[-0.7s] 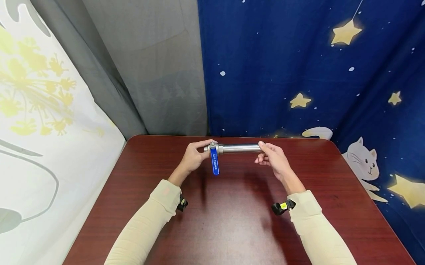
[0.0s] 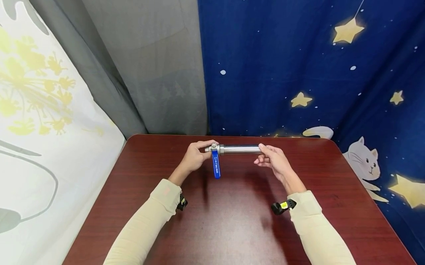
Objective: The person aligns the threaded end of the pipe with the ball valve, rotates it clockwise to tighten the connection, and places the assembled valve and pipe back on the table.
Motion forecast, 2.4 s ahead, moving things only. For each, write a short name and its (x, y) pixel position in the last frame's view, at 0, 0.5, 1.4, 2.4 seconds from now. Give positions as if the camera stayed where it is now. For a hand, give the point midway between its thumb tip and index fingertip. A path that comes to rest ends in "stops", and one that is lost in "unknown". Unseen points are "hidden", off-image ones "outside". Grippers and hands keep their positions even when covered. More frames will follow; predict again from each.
ball valve with blue handle: (215, 152) (213, 153) (212, 163) (212, 165)
silver metal pipe: (243, 149) (241, 149) (239, 158) (237, 162)
left hand: (211, 148) (210, 148) (208, 159) (208, 160)
right hand: (256, 149) (254, 151) (248, 161) (244, 164)

